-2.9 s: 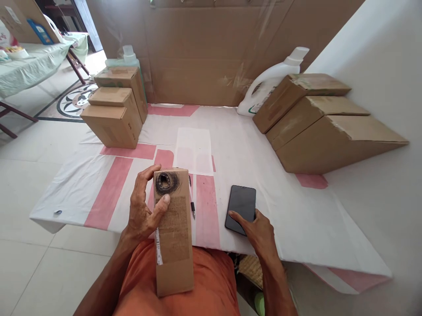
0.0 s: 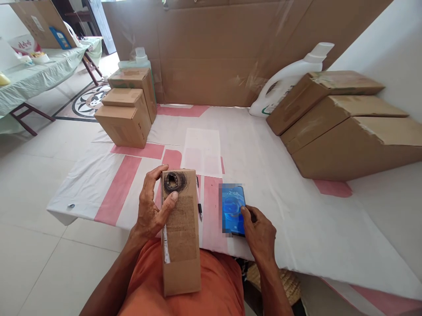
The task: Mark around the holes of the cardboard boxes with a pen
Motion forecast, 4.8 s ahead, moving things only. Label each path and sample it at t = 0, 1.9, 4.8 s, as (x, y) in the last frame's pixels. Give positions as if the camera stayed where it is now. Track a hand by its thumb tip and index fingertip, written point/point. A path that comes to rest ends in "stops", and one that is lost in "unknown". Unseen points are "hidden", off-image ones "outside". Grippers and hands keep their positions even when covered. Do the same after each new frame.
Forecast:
long cardboard box with a hole: (181, 230) (146, 159) hidden
left hand: (176, 191)/(168, 167) (136, 159)/(141, 155) (97, 127)/(117, 127)
right hand: (242, 204)/(239, 209) (174, 155)/(158, 170) (140, 139)/(147, 131)

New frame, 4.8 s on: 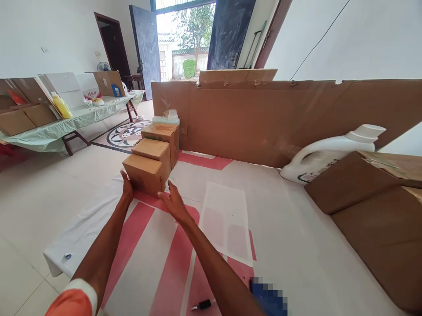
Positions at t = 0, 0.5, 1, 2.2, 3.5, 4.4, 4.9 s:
square cardboard box with a hole: (144, 175) (160, 202) (192, 257) (196, 225) (182, 239) (189, 257) (186, 263)
left hand: (121, 167)/(139, 167) (134, 203)/(149, 203) (159, 259)/(169, 243) (185, 226)/(169, 208) (169, 234)/(162, 224) (180, 265)/(168, 237) (173, 256)/(167, 240)
right hand: (157, 191)/(166, 179) (176, 215)/(179, 200) (221, 287)/(221, 252) (205, 237)/(218, 220) (191, 246)/(202, 234) (204, 251)/(210, 252) (197, 273)/(208, 259)

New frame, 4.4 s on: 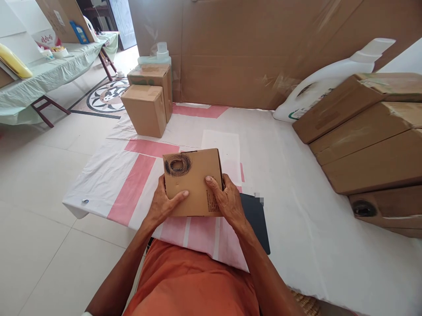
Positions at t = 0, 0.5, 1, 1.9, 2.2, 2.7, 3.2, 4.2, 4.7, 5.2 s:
square cardboard box with a hole: (193, 183) (192, 187) (205, 193) (221, 224) (226, 231) (211, 214) (135, 181) (194, 208) (211, 230) (207, 237)
left hand: (186, 189)/(173, 176) (180, 185)/(172, 178) (187, 192)/(180, 181) (212, 219)/(199, 199) (218, 222)/(204, 204) (193, 202)/(192, 197) (119, 184)/(120, 177) (181, 197)/(179, 195) (200, 216)/(193, 208) (195, 198)/(192, 185)
right hand: (206, 175)/(210, 180) (202, 191)/(209, 184) (219, 190)/(220, 188) (227, 209)/(231, 200) (241, 215)/(237, 205) (234, 219)/(225, 208) (164, 234)/(163, 213) (225, 197)/(215, 188) (206, 198)/(218, 188) (206, 200)/(214, 196)

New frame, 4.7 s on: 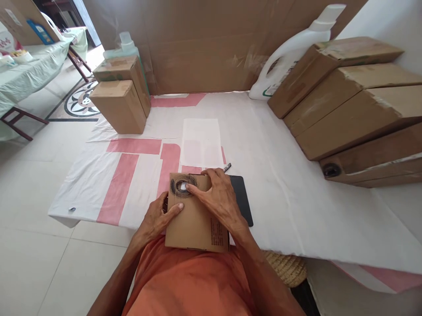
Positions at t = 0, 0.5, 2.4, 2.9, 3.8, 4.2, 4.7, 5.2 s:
square cardboard box with a hole: (196, 215) (193, 222) (184, 216) (192, 216) (197, 223) (199, 219) (196, 221) (198, 216)
black and clear pen: (226, 169) (226, 169) (226, 169) (286, 192) (234, 203) (254, 209) (211, 200) (262, 150)
left hand: (183, 203)/(179, 198) (178, 188)/(176, 176) (161, 189)/(156, 187) (170, 188)/(167, 182) (180, 187)/(182, 178) (177, 187)/(178, 179) (166, 184)/(177, 179) (175, 189)/(172, 181)
right hand: (189, 185)/(200, 174) (190, 188)/(197, 183) (202, 172)/(205, 179) (235, 173)/(242, 177) (200, 188)/(197, 186) (213, 197)/(213, 203) (182, 194)/(181, 197) (225, 152)/(228, 159)

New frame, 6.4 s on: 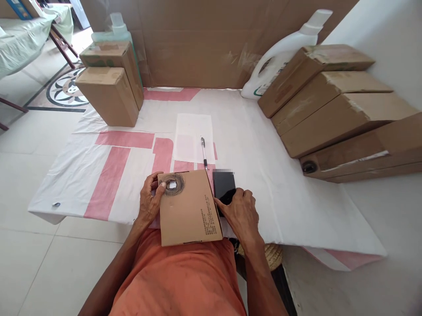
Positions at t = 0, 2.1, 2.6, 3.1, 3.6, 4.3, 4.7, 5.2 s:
square cardboard box with a hole: (189, 207) (197, 201) (198, 200) (198, 200) (174, 215) (194, 207) stops
black smartphone: (225, 189) (170, 195) (171, 199) (172, 198) (186, 200) (247, 200) (245, 194) (246, 193)
left hand: (165, 182)/(162, 175) (167, 187)/(168, 177) (165, 185)/(167, 184) (167, 184)/(167, 175) (168, 182)/(167, 173) (170, 181)/(167, 174) (169, 180)/(165, 171) (168, 179)/(164, 171)
right hand: (214, 194)/(230, 191) (186, 182)/(174, 184) (183, 187)/(177, 187) (186, 183)/(168, 189) (208, 184)/(177, 190) (255, 187)/(234, 186) (255, 180)/(232, 182) (245, 182)/(247, 196)

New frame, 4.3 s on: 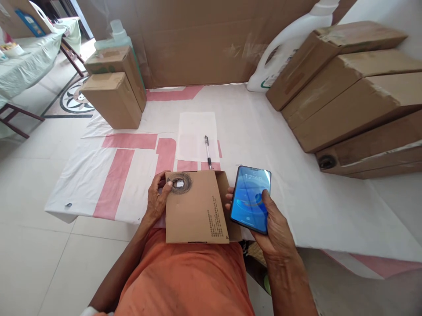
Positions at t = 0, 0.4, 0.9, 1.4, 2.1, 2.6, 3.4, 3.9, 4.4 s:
square cardboard box with a hole: (197, 207) (196, 205) (196, 205) (197, 205) (181, 206) (197, 213) (186, 212) (181, 214) (185, 217)
black smartphone: (251, 199) (248, 193) (252, 192) (248, 189) stops
left hand: (172, 181)/(170, 174) (171, 180)/(168, 172) (170, 179)/(166, 171) (181, 171)/(176, 157) (195, 173)/(196, 159) (166, 179)/(166, 167) (151, 175)/(156, 166) (140, 182)/(144, 165) (144, 164)/(162, 171)
right hand: (260, 185)/(238, 185) (260, 178)/(236, 181) (251, 181)/(254, 195) (258, 193)/(260, 197) (224, 207)/(223, 224) (246, 208)/(239, 218) (230, 208)/(223, 214) (233, 231)/(216, 211) (220, 240)/(212, 212)

